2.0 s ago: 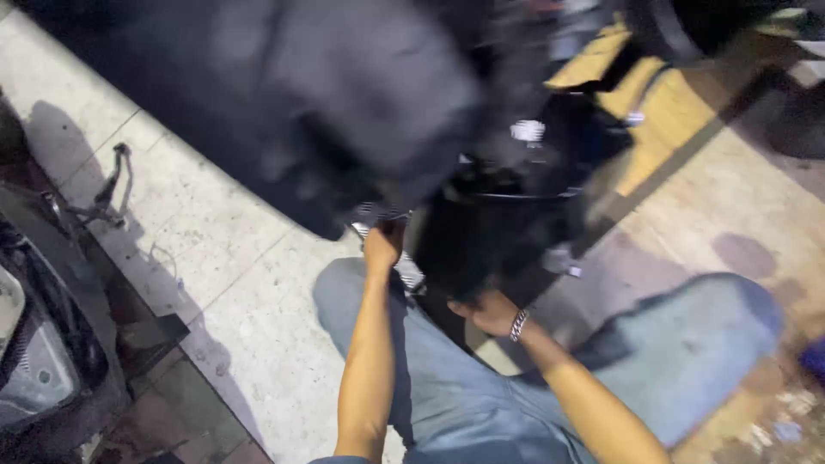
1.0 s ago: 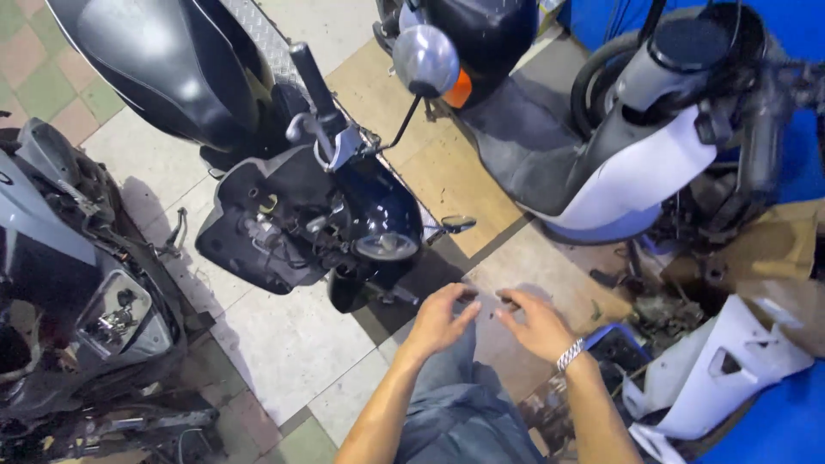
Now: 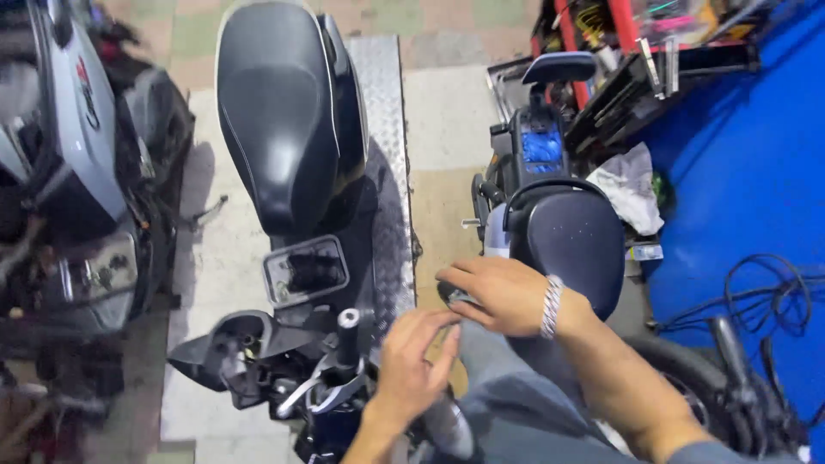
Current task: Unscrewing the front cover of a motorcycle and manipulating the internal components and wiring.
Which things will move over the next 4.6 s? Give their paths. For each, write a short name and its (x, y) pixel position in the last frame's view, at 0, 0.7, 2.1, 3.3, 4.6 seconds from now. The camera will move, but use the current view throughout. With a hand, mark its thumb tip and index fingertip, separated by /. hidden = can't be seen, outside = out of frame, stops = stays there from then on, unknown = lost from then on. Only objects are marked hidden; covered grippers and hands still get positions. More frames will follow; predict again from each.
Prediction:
red-handled screwdriver: hidden hidden hidden outside (457, 133)
left hand: (456, 329)/(458, 320) (423, 144)/(415, 135) outside outside (506, 164)/(504, 157)
right hand: (451, 308)/(446, 287) (464, 123)/(445, 111) outside outside (449, 113)/(469, 154)

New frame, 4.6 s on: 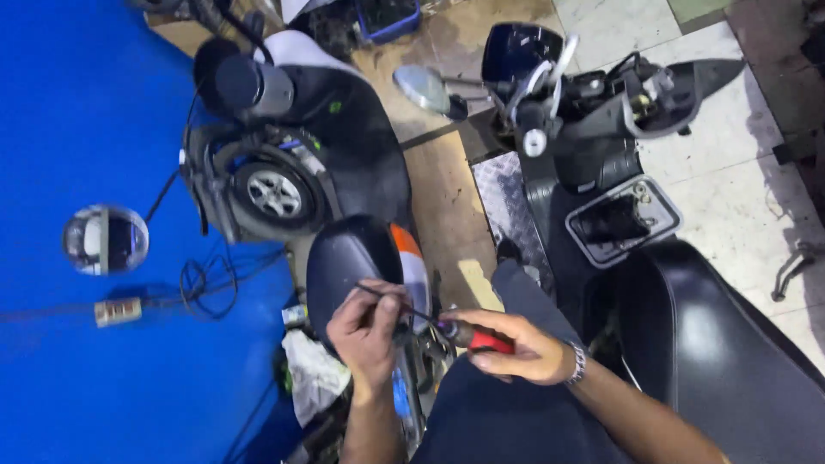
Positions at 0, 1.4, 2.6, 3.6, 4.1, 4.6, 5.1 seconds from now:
red-handled screwdriver: (458, 334) outside outside (658, 120) (662, 125) (659, 129) (646, 138)
glossy black plastic cover: (610, 220) (610, 220) (610, 220) (614, 214) (703, 189) hidden hidden
left hand: (393, 292)/(399, 307) outside outside (638, 222)/(630, 235) (722, 200)/(722, 208) (658, 223)/(683, 245) (661, 184)/(666, 186)
right hand: (473, 362)/(441, 318) outside outside (669, 118)/(660, 118) (671, 121)/(665, 127) (667, 124)/(659, 130) (652, 134)/(647, 139)

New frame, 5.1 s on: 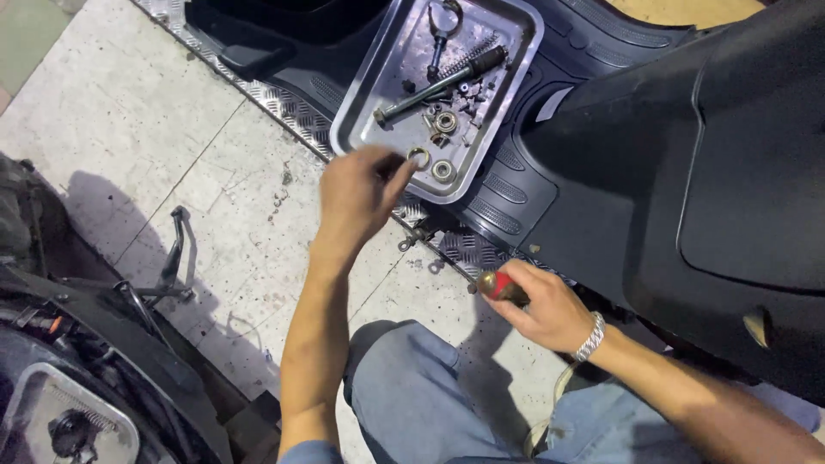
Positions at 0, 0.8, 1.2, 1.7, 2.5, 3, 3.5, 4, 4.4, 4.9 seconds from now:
red-handled screwdriver: (499, 286) (503, 272) (499, 270) (471, 263) (466, 241) stops
long metal axle bolt: (441, 86) (441, 86) (441, 86) (426, 81) (412, 57) (389, 36) (403, 36) (387, 23) (390, 26) (417, 70)
left hand: (422, 163)/(405, 178) (439, 93)/(447, 91) (369, 110)/(375, 90) (397, 97)/(398, 82) (422, 100)/(420, 90) (414, 93)/(414, 82) (435, 89)/(439, 57) (399, 76)/(394, 73) (408, 79)/(399, 72) (476, 73)/(487, 66)
right hand: (493, 301)/(497, 287) (488, 287)/(490, 269) (485, 283)/(489, 266) (455, 269)/(464, 252) (449, 247)/(462, 243) stops

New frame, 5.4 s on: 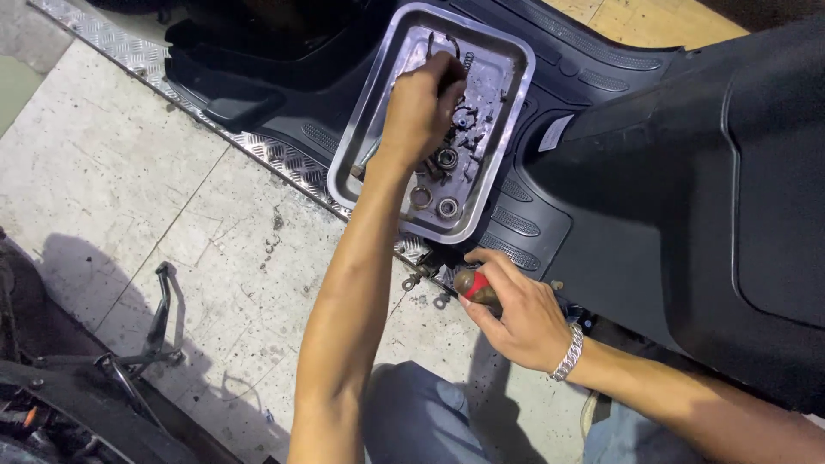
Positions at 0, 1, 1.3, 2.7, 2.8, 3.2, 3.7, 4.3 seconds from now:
red-handled screwdriver: (476, 286) (475, 288) (475, 288) (472, 289) (471, 290) (483, 304) (495, 351) outside
small metal screw: hidden hidden hidden hidden hidden (455, 161) (437, 204) hidden
left hand: (462, 85)/(459, 80) (468, 136)/(460, 125) (403, 160)/(398, 144) (464, 177)/(472, 175) (464, 175)/(471, 174) (449, 166)/(445, 147) (428, 214)/(431, 190) (586, 397)/(581, 380)
right hand: (465, 300)/(479, 294) (468, 305)/(476, 289) (467, 303)/(474, 288) (470, 307)/(476, 286) (470, 308)/(474, 287) (474, 319)/(479, 302) (476, 367)/(484, 351) outside

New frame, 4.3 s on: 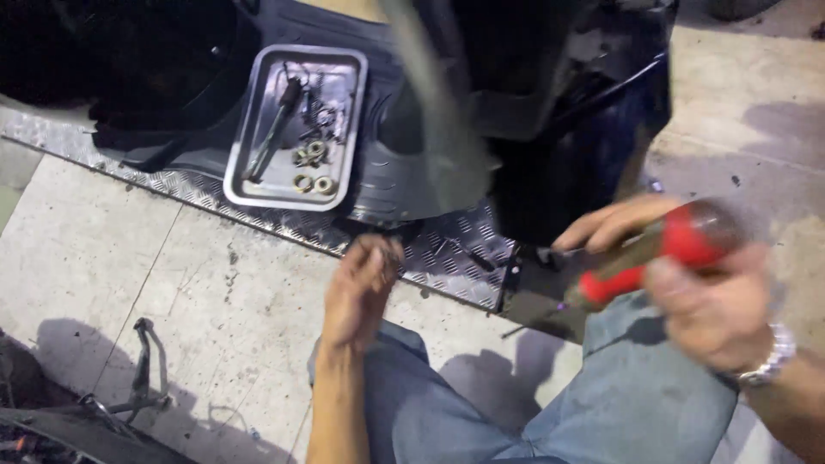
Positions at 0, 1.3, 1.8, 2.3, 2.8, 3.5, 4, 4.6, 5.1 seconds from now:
red-handled screwdriver: (619, 273) outside outside outside outside outside outside outside outside
small metal screw: hidden (653, 115) (651, 95) (646, 83) (646, 78) (653, 78) hidden hidden hidden
left hand: (380, 257)/(385, 251) (649, 120)/(651, 104) (650, 98)/(645, 90) (642, 95)/(627, 70) (641, 89)/(630, 70) (652, 90)/(648, 73) (639, 75)/(620, 64) (628, 66)/(606, 69) (632, 55)/(622, 55)
right hand: (651, 259)/(600, 245) outside outside outside outside outside outside outside outside

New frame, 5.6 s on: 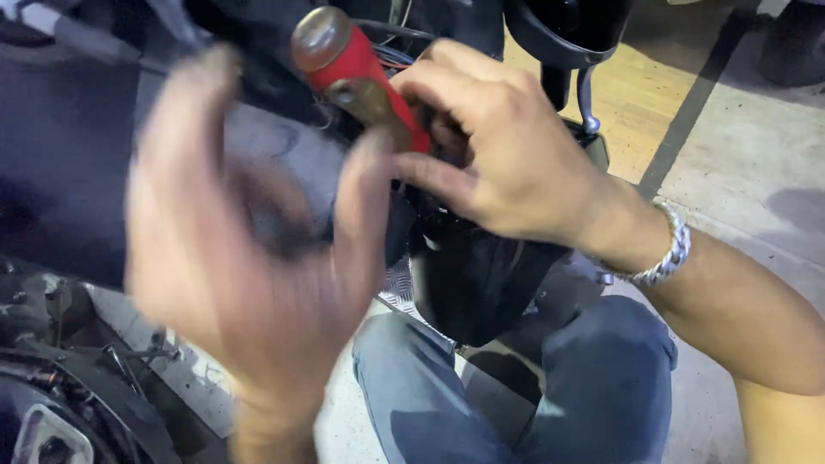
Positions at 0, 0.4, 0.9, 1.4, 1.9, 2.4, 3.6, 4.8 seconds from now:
red-handled screwdriver: (374, 110) (428, 133) (418, 111) (414, 85) (420, 103) hidden hidden hidden
left hand: (382, 133)/(210, 60) (431, 10)/(349, 61) (403, 74)/(397, 3) (451, 38)/outside (448, 33)/(385, 35) (399, 59)/(394, 58) (417, 49)/(417, 65) (409, 59)/(398, 64)
right hand: (375, 168)/(388, 114) (391, 177)/(450, 136) (389, 152)/(419, 84) (373, 127)/(437, 81) (373, 110)/(435, 80) (425, 128)/(453, 135) (449, 102)/(483, 120) (412, 123)/(442, 106)

